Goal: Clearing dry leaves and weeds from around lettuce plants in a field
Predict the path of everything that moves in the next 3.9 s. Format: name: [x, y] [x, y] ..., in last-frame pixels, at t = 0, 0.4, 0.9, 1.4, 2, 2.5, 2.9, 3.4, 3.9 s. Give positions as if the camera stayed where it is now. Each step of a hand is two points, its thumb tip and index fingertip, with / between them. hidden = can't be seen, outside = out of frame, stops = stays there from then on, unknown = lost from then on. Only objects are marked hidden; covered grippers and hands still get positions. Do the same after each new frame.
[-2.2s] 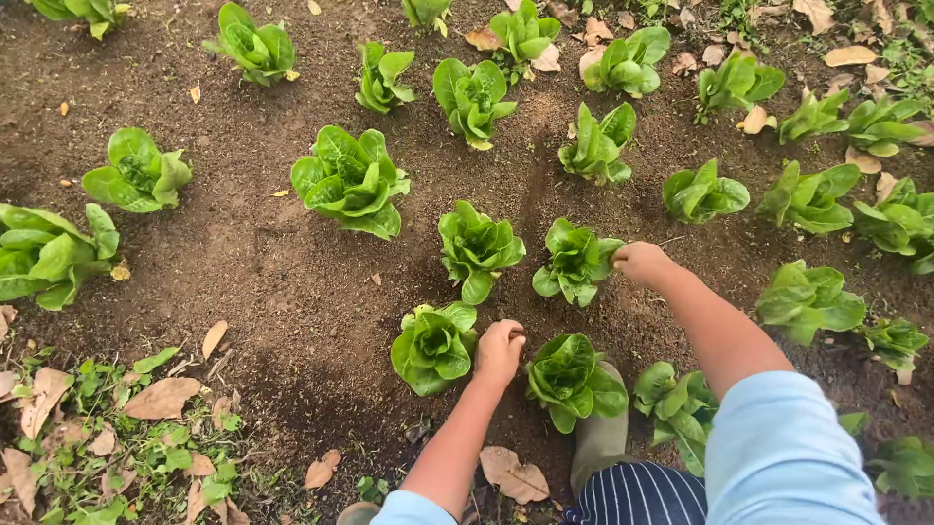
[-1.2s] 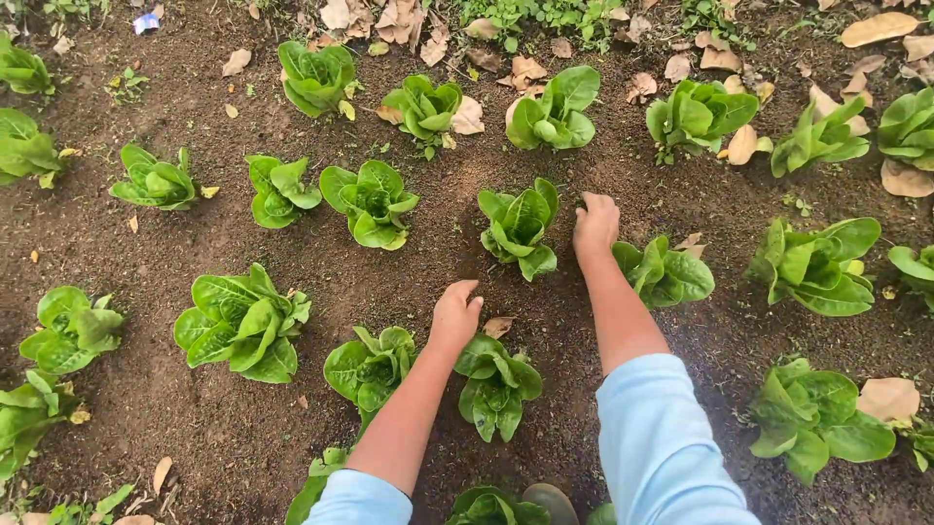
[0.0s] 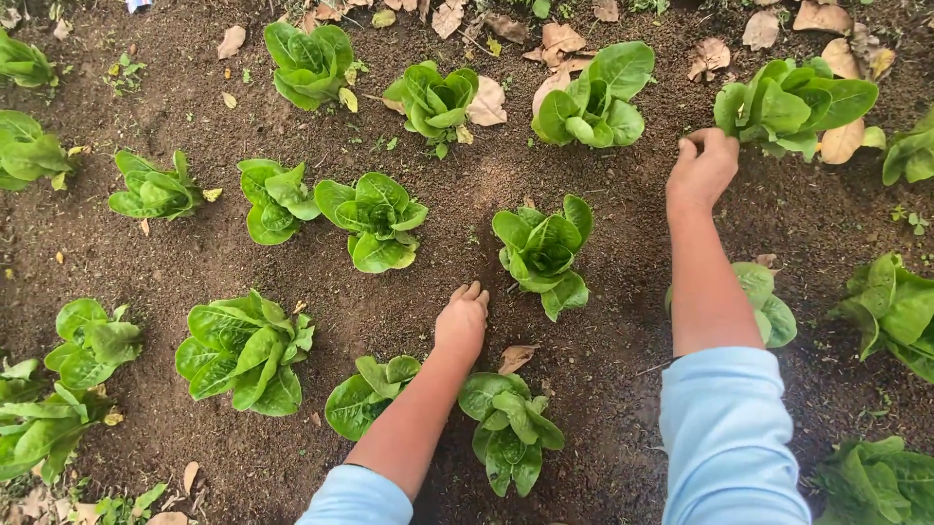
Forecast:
small green weed sprig: [441, 149] [441, 149] [441, 149] [441, 149] [441, 149] [449, 149] [452, 314] [401, 309] hidden
left hand: [484, 325]/[486, 293] [496, 269]/[483, 230] [462, 238]/[456, 230] [456, 271]/[455, 268] [442, 215]/[440, 209] [444, 149]/[444, 147] [451, 313]/[451, 306] [405, 305]/[408, 297] [391, 258]/[399, 244]
right hand: [681, 140]/[692, 141] [571, 205]/[584, 203] [585, 216]/[578, 214] [588, 186]/[586, 180] [565, 172]/[567, 178] [562, 168]/[563, 168] [572, 185]/[575, 179] [457, 266]/[458, 258] [459, 239]/[459, 232]

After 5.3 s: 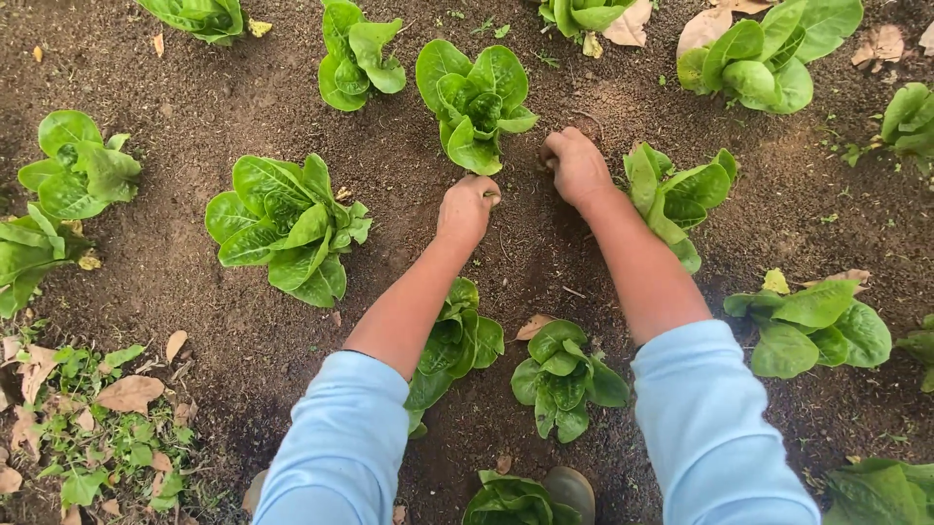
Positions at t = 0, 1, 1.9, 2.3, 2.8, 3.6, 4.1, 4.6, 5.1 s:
small green weed sprig: [490, 195] [517, 231] hidden hidden hidden hidden hidden hidden hidden
left hand: [495, 196]/[497, 195] [511, 236]/[512, 231] [575, 201]/[570, 193] [562, 239]/[564, 238] [590, 249]/[592, 240] [583, 293]/[581, 283] [557, 296]/[559, 288] [532, 329]/[538, 322] [532, 307]/[534, 301]
right hand: [545, 160]/[547, 156] [581, 170]/[581, 166] [611, 263]/[618, 257] [595, 255]/[597, 248] [660, 270]/[668, 259] [617, 335]/[622, 322] [606, 274]/[607, 268] [665, 245]/[670, 238] [660, 330]/[683, 314]

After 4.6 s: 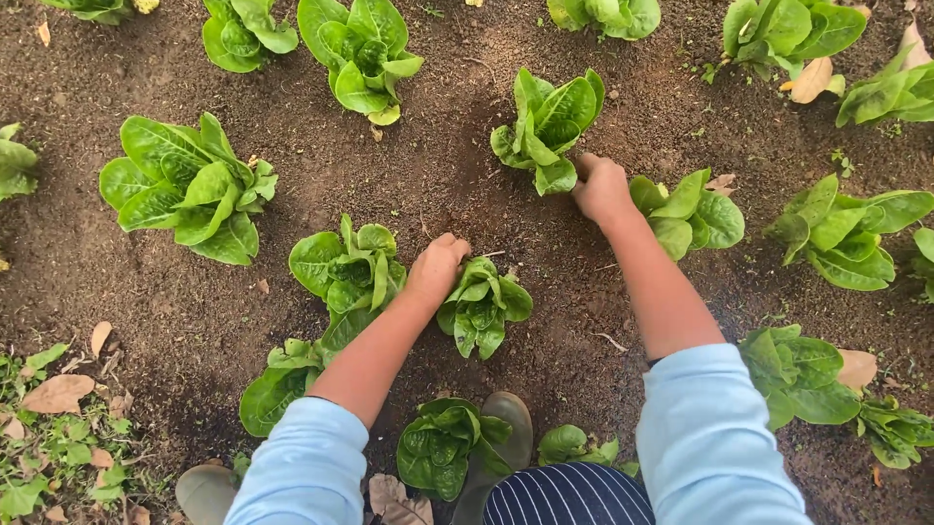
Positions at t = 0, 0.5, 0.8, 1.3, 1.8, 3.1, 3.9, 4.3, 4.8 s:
small brown dry leaf: hidden [458, 244] [412, 253] [137, 334] [204, 396] hidden hidden hidden hidden
small green weed sprig: hidden hidden [418, 266] [193, 323] [225, 384] hidden hidden hidden hidden
left hand: [458, 272]/[464, 265] [455, 250]/[456, 244] [424, 237]/[424, 229] [201, 300]/[201, 287] [246, 371]/[250, 362] [198, 292]/[201, 290] [199, 295]/[197, 269] [141, 401]/[136, 377] [272, 479]/[272, 454]
right hand: [573, 178]/[576, 171] [575, 255]/[593, 237] [552, 266]/[553, 255] [464, 220]/[460, 213] [431, 352]/[430, 340] [193, 426]/[196, 396] [313, 447]/[314, 417] [380, 427]/[392, 430] [500, 432]/[509, 432]

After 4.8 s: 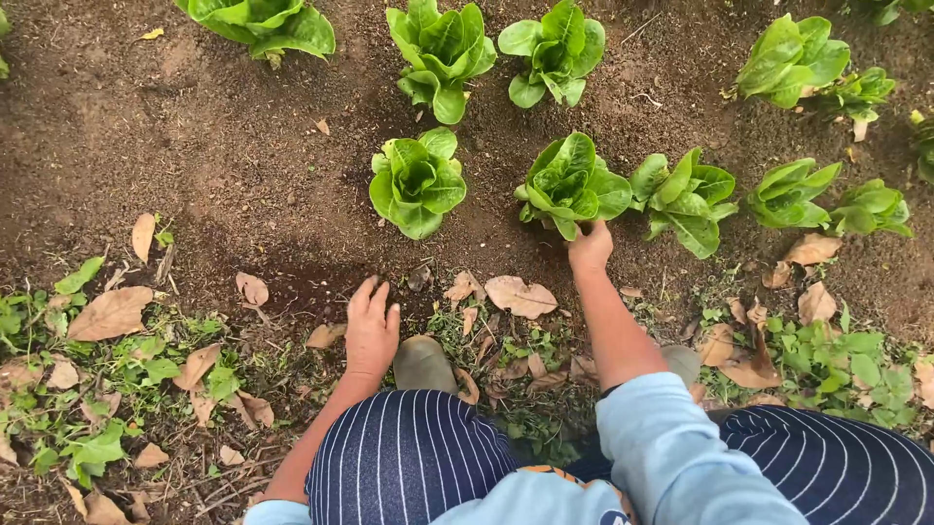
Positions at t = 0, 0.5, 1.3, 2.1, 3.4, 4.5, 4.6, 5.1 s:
broad tan dry leaf: [816, 303] [816, 303] [816, 303] [816, 303] [816, 303] [862, 266] [860, 262] [908, 262]
left hand: [392, 306]/[383, 283] [483, 275]/[487, 266] [500, 261]/[507, 259] [598, 218]/[603, 217] [677, 292]/[674, 288] [728, 317]/[731, 304] [732, 296]/[735, 287] [766, 277]/[773, 271]
right hand: [569, 223]/[578, 219] [564, 267]/[572, 256] [694, 305]/[667, 291] [680, 252]/[680, 249] [731, 309]/[728, 294] [819, 261]/[828, 260] [814, 263]/[822, 261] [815, 274]/[827, 272]

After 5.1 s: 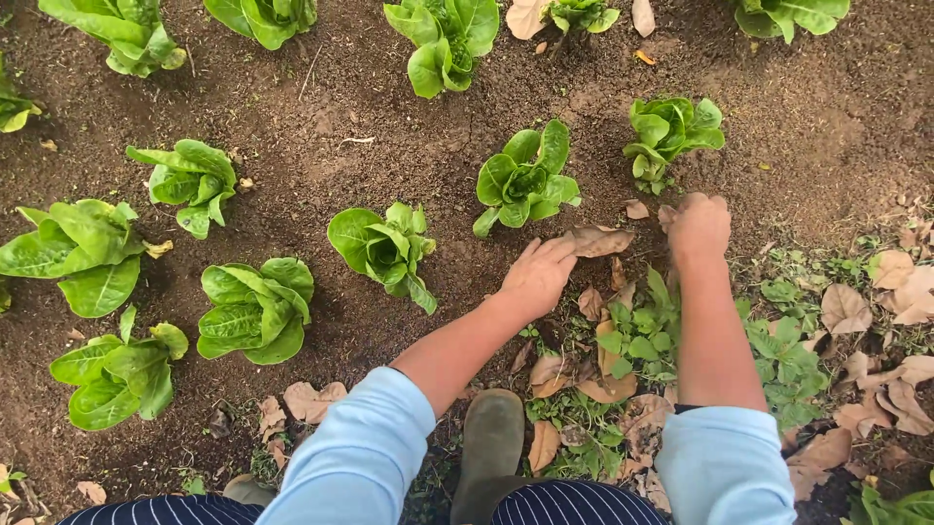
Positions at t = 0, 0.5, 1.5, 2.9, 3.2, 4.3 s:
long brown dry leaf: [598, 241] [607, 294] [607, 294] [607, 294] [596, 331] [548, 356]
broad tan dry leaf: [668, 219] [704, 258] [704, 258] [683, 254] [643, 287] hidden
left hand: [564, 275]/[574, 262] [545, 292]/[558, 302] [609, 243]/[613, 228] [584, 248]/[580, 249] [600, 335]/[592, 312] [434, 269]/[439, 260]
right hand: [671, 220]/[683, 213] [721, 203]/[749, 198] [660, 218]/[660, 209] [615, 271]/[620, 256] [641, 276]/[643, 272] [553, 92]/[560, 90]

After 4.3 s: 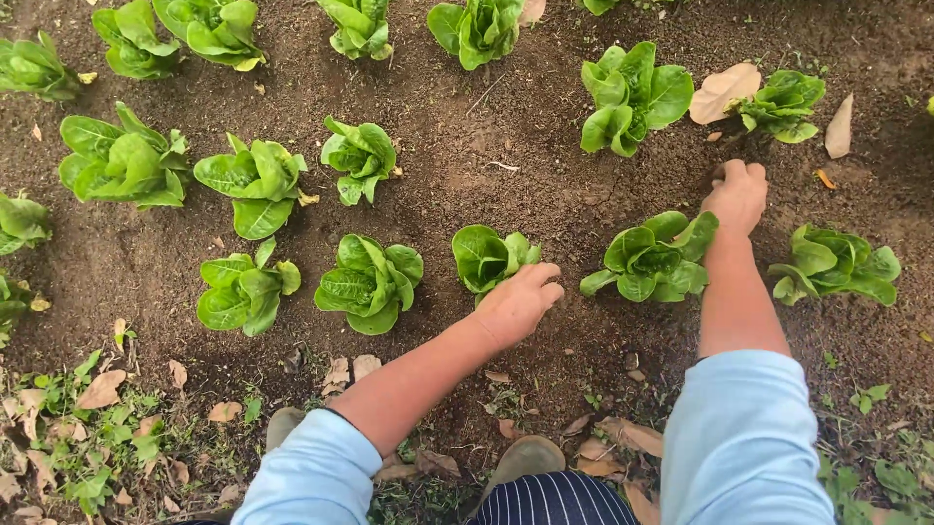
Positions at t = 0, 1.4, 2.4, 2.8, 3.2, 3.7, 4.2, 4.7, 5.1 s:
large pale dry leaf: [724, 93] [724, 93] [724, 93] [724, 93] [733, 73] [701, 122] [719, 115] [720, 101] [720, 101]
left hand: [547, 304]/[556, 298] [392, 204]/[408, 193] [578, 194]/[585, 187] [663, 195]/[671, 185] [724, 117]/[741, 73] [687, 126]/[697, 115] [690, 127]/[704, 115] [742, 23]/outside outside
right hand: [717, 173]/[726, 173] [370, 176]/[372, 166] [788, 147]/[796, 122] [827, 83]/[834, 63] [797, 83]/[803, 77] [810, 2]/outside [770, 9]/[777, 2] [820, 63]/[824, 59] [814, 66]/[817, 61]

